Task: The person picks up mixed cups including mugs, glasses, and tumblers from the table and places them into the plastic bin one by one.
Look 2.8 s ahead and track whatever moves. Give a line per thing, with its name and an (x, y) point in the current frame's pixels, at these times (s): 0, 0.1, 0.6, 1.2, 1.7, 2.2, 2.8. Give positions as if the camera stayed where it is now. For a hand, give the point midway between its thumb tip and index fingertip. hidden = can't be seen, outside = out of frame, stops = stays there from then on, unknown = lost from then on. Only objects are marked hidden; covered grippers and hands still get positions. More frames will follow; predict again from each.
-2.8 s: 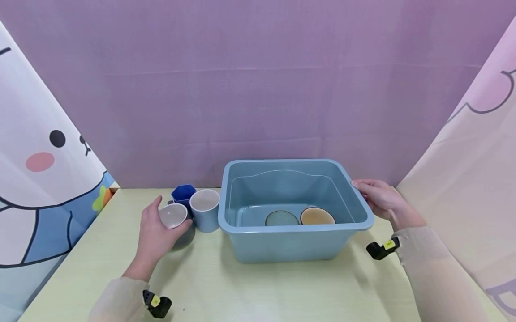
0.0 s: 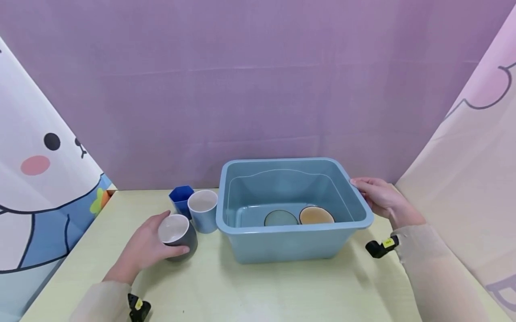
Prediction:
dark gray mug with white interior: (177, 236) (178, 236) (179, 236) (180, 234) (179, 231) (179, 227) (180, 221)
left hand: (176, 228) (176, 228) (178, 230) (178, 228) (179, 226) (180, 221) (181, 215)

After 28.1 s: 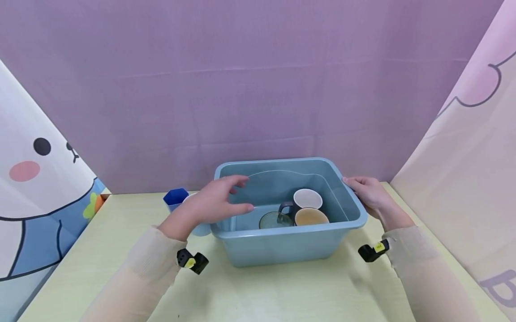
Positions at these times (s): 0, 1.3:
left hand: (250, 193) (225, 188)

